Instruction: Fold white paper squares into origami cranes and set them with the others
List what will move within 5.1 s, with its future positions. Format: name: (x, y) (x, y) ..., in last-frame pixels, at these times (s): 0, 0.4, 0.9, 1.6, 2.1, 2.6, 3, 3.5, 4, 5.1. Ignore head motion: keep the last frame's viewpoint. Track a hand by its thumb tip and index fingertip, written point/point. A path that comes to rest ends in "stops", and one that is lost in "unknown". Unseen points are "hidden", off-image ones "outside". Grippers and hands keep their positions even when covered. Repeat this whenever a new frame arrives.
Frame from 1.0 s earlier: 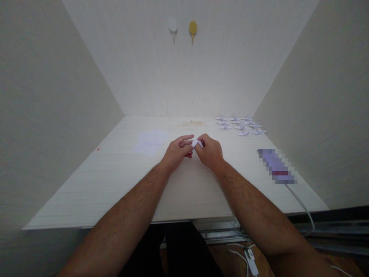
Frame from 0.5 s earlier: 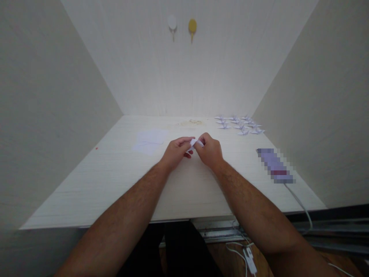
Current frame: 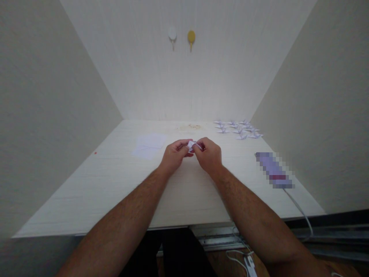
partly folded white paper crane: (191, 145) (191, 146) (193, 146) (194, 151) (192, 152) (191, 155) (190, 151) (191, 150) stops
left hand: (191, 146)/(193, 141) (190, 147)/(193, 144) (192, 150)/(194, 142) (190, 151)/(195, 144) (188, 152)/(192, 146) (189, 152)/(192, 150) (187, 150)/(191, 147) (190, 151)/(191, 144) stops
right hand: (196, 145)/(196, 146) (193, 147)/(192, 144) (197, 145)/(197, 147) (197, 149)/(198, 151) (197, 150)/(193, 148) (194, 162)/(190, 160) (193, 157)/(192, 157) (194, 153)/(195, 153) (196, 150)/(200, 150) (196, 147)/(196, 146)

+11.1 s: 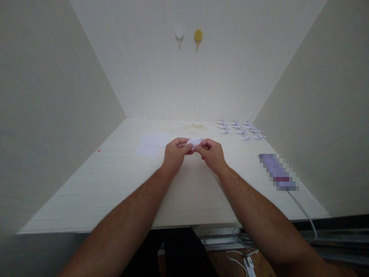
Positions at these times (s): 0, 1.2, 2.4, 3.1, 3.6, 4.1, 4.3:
right hand: (194, 146)/(198, 148) (206, 139)/(208, 138) (199, 145)/(199, 147) (201, 144)/(202, 146) (201, 143)/(202, 145) (194, 149)/(200, 149) (195, 149)/(200, 153)

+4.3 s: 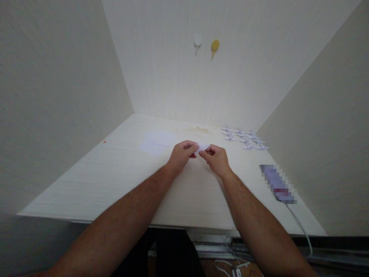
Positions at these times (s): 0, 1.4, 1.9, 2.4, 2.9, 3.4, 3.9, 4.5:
left hand: (200, 146)/(198, 148) (200, 149)/(199, 141) (201, 149)/(197, 147) (201, 151)/(200, 156) (199, 151)/(200, 156) (200, 149)/(199, 153) stops
right hand: (199, 151)/(204, 156) (206, 148)/(208, 144) (206, 148)/(209, 141) (202, 151)/(203, 152) (202, 151)/(201, 152) (204, 152)/(199, 151) (203, 149)/(204, 151) (201, 150)/(203, 152)

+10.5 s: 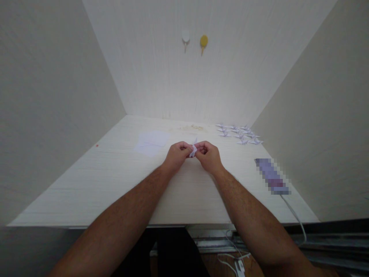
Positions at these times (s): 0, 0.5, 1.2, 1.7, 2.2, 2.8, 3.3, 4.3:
left hand: (195, 148)/(191, 150) (195, 148)/(192, 150) (197, 150)/(194, 149) (193, 150)/(192, 148) (192, 151)/(196, 148) (191, 151)/(194, 149) (195, 152)/(195, 143) (194, 151)/(192, 151)
right hand: (194, 152)/(194, 148) (200, 148)/(197, 146) (199, 147)/(200, 148) (198, 148)/(199, 149) (195, 149)/(197, 149) (201, 150)/(197, 145) (197, 154)/(196, 155) (197, 152)/(197, 152)

